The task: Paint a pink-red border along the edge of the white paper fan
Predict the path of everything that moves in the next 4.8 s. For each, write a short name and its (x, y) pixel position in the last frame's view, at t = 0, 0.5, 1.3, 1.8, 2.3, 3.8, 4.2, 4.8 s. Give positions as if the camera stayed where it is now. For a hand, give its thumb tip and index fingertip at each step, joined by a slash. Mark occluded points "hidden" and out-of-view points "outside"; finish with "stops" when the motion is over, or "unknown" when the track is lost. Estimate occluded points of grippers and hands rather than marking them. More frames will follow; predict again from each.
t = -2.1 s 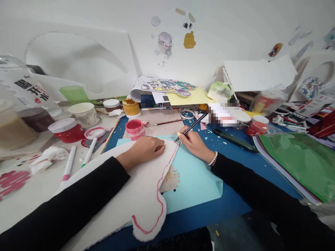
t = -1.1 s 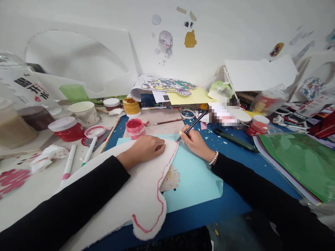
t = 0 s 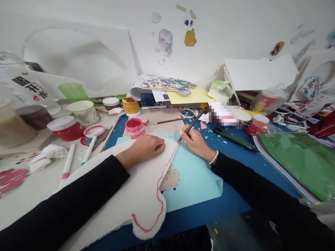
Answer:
black paintbrush: (193, 124) (192, 124) (191, 125) (191, 126) (191, 127) (193, 131) stops

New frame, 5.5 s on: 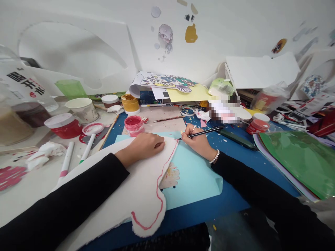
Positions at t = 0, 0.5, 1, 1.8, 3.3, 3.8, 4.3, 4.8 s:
black paintbrush: (199, 133) (198, 135) (198, 136) (197, 145) (190, 121) stops
right hand: (182, 134)/(189, 138) (181, 135)/(189, 139) (180, 136)/(188, 140) (181, 140)/(186, 144) (179, 132)/(180, 136) stops

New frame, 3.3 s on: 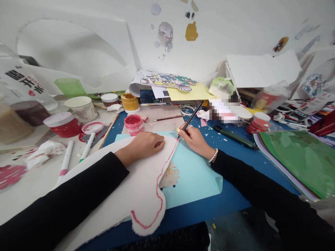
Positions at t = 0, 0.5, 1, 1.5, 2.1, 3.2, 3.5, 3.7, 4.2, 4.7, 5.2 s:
right hand: (179, 131)/(180, 135) (179, 131)/(179, 135) (179, 131)/(180, 136) (179, 131)/(180, 136) (178, 133)/(180, 137) (189, 120)/(182, 124) (184, 125)/(182, 131) (182, 129)/(183, 136) (180, 130)/(182, 139) stops

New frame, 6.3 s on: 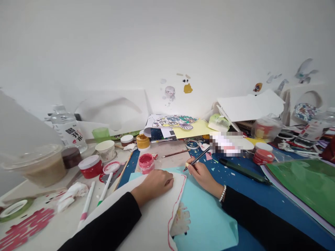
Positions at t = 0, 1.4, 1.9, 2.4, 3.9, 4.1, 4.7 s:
black paintbrush: (197, 159) (199, 162) (198, 159) (191, 158) (186, 160) stops
white paper fan: (140, 220) hidden hidden hidden (124, 230) stops
right hand: (188, 164)/(188, 169) (189, 166)/(189, 171) (190, 162)/(190, 167) (181, 165)/(182, 168) (176, 170)/(182, 172) stops

